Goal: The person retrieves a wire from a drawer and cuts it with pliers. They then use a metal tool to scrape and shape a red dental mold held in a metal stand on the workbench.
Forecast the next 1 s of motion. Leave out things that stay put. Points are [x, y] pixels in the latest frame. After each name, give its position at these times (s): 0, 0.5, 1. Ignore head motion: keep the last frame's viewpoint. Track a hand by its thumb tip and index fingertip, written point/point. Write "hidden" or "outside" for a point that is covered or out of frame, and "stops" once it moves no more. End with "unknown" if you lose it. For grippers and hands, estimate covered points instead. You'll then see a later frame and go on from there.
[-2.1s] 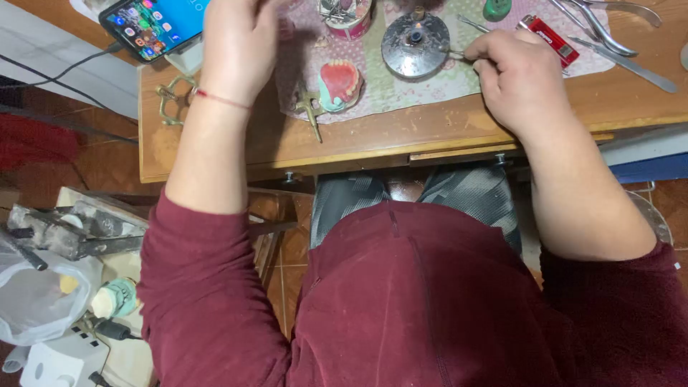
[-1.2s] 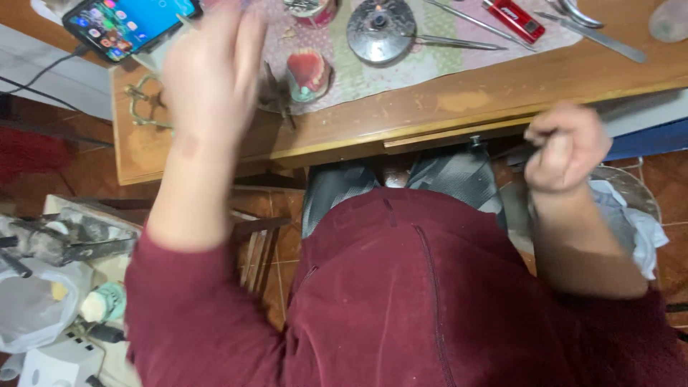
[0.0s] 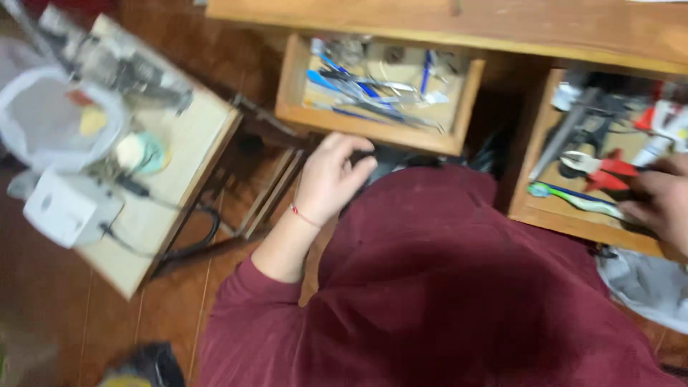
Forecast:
wooden drawer of dental instruments: [378, 95] [376, 133] [376, 133]
red and black wire cutters: [611, 172] [619, 155] [629, 136]
left hand: [372, 163]/[368, 149] [331, 203]/[336, 186] [370, 123]/[374, 123]

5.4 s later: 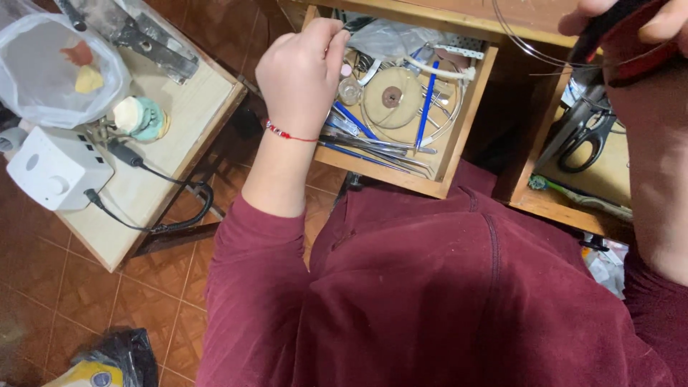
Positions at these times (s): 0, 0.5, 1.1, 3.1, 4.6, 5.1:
red and black wire cutters: [634, 38] [461, 153] [615, 27] [559, 103] [469, 125] [469, 125]
bare coil of steel wire: [532, 27] [452, 80] [446, 71] hidden [371, 70] [371, 70]
left hand: [345, 32]/[339, 34] [389, 41]/[414, 38] [388, 52]/[387, 24] [389, 114]/[388, 80] [417, 127]/[433, 92] [412, 130]/[431, 100]
right hand: [681, 21]/[648, 39] [498, 151]/[495, 134] [529, 86]/[548, 50] [564, 153]/[526, 108] [502, 154]/[474, 135] [499, 141]/[483, 102]

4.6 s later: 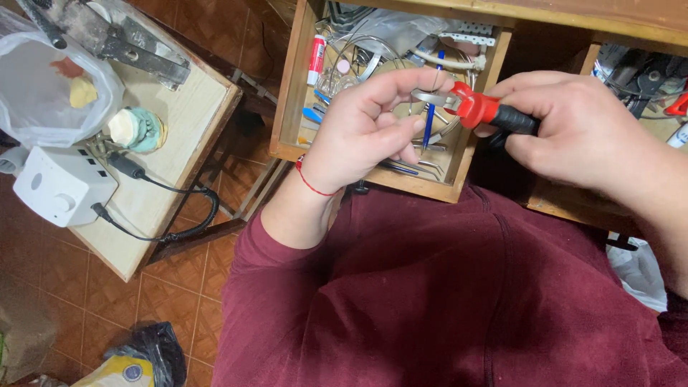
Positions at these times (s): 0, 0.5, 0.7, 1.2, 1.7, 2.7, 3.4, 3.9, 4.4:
red and black wire cutters: [478, 110] [478, 110] [456, 121] [491, 125] hidden hidden hidden hidden hidden
short piece of steel wire: [432, 86] [425, 95] [392, 92] [306, 84] [403, 118] hidden hidden hidden [373, 101]
left hand: [420, 119]/[437, 77] [414, 123]/[435, 87] [427, 121]/[422, 130] [329, 115]/[324, 112] [387, 143]/[378, 143] [380, 122]/[370, 122] [372, 106]/[367, 103] [366, 107]/[363, 105] [365, 105]/[361, 103]
right hand: [516, 141]/[484, 121] [513, 126]/[494, 84] [489, 132]/[473, 90] [531, 157]/[527, 104] [643, 167]/[645, 155] [474, 89]/[477, 77] unknown

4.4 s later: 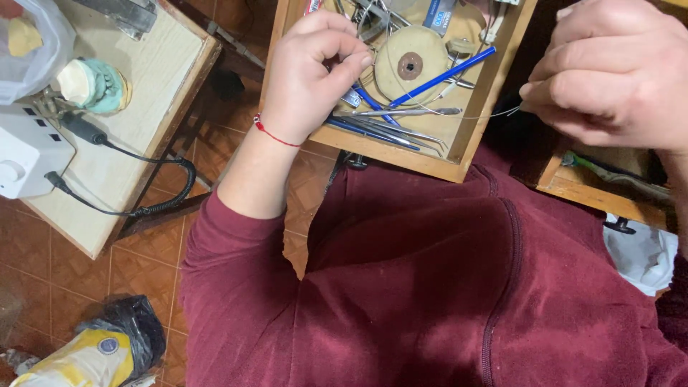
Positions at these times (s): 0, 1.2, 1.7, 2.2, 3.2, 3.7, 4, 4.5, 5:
wooden drawer of dental instruments: [396, 77] [396, 77] [396, 77] [380, 37] outside outside hidden hidden hidden
wooden drawer with scissors and toothbrush: [618, 156] [618, 156] [618, 156] outside outside stops
wire coil with white wrapping: hidden [417, 51] [414, 46] [406, 43] hidden hidden hidden hidden hidden
short piece of steel wire: [376, 54] hidden hidden hidden hidden hidden outside outside outside
left hand: [367, 58]/[362, 56] [344, 56]/[332, 62] [336, 105]/[327, 103] [326, 166]/[323, 161] [386, 29]/[383, 23] outside outside outside outside
right hand: [525, 100]/[529, 97] [414, 112]/[398, 44] [412, 113]/outside [603, 204]/[634, 153] unknown

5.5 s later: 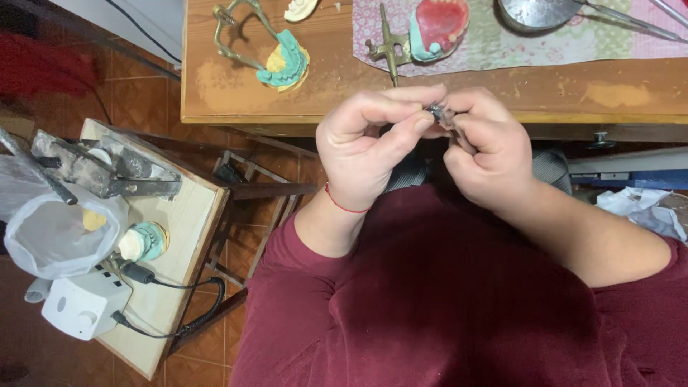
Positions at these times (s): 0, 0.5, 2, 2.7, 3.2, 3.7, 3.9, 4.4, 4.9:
short piece of steel wire: [428, 111] [432, 117] [444, 135] [444, 136] [449, 160] [445, 157] [443, 152] stops
steel bending pliers: [451, 124] [454, 127] [460, 138] [460, 138] [465, 158] [455, 147] [454, 144] [459, 150] [456, 141]
left hand: [420, 122]/[411, 118] [423, 130]/[413, 131] [434, 140]/[429, 133] [431, 145]/[428, 130] [436, 164]/[433, 153] [439, 162]/[428, 154] [437, 160]/[427, 152] [432, 160]/[426, 150] [435, 156]/[429, 146]
right hand: [456, 140]/[432, 131] [457, 142]/[434, 129] [447, 142]/[440, 150] [457, 134]/[447, 136] [449, 166]/[437, 175] [434, 144]/[437, 144] [436, 143]/[433, 140] [444, 144]/[446, 151] [441, 142]/[443, 143]

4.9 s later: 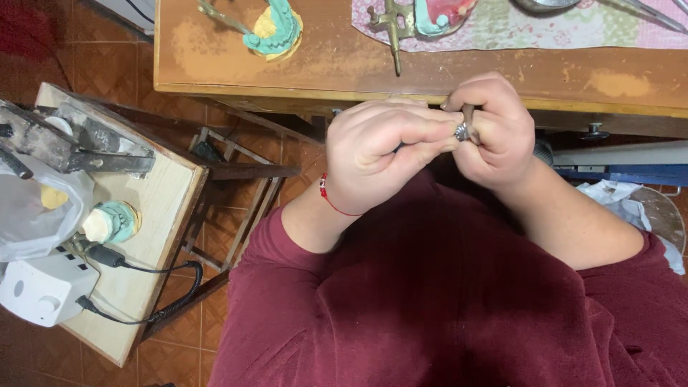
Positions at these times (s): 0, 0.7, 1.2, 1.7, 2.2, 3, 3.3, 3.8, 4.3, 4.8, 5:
short piece of steel wire: [457, 132] [456, 138] [440, 135] [452, 125] [435, 118] [423, 116] [422, 119] stops
steel bending pliers: [466, 126] [465, 134] [495, 94] [523, 115] [461, 130] [457, 143] [457, 145] stops
left hand: [450, 140]/[445, 128] [449, 144]/[442, 135] [427, 145]/[438, 135] [440, 130]/[432, 123] [422, 122]/[408, 117] [421, 134]/[411, 128] [425, 139]/[410, 131] [423, 143]/[409, 135] [422, 139]/[408, 139] stops
right hand: [449, 127]/[452, 127] [457, 128]/[465, 137] [445, 149]/[446, 142] [456, 130]/[466, 120] [479, 191]/[420, 151] [486, 188]/[431, 159] [487, 185]/[437, 167] [491, 200]/[427, 169] [489, 190]/[439, 172] [488, 189]/[449, 179] [484, 185]/[451, 179]

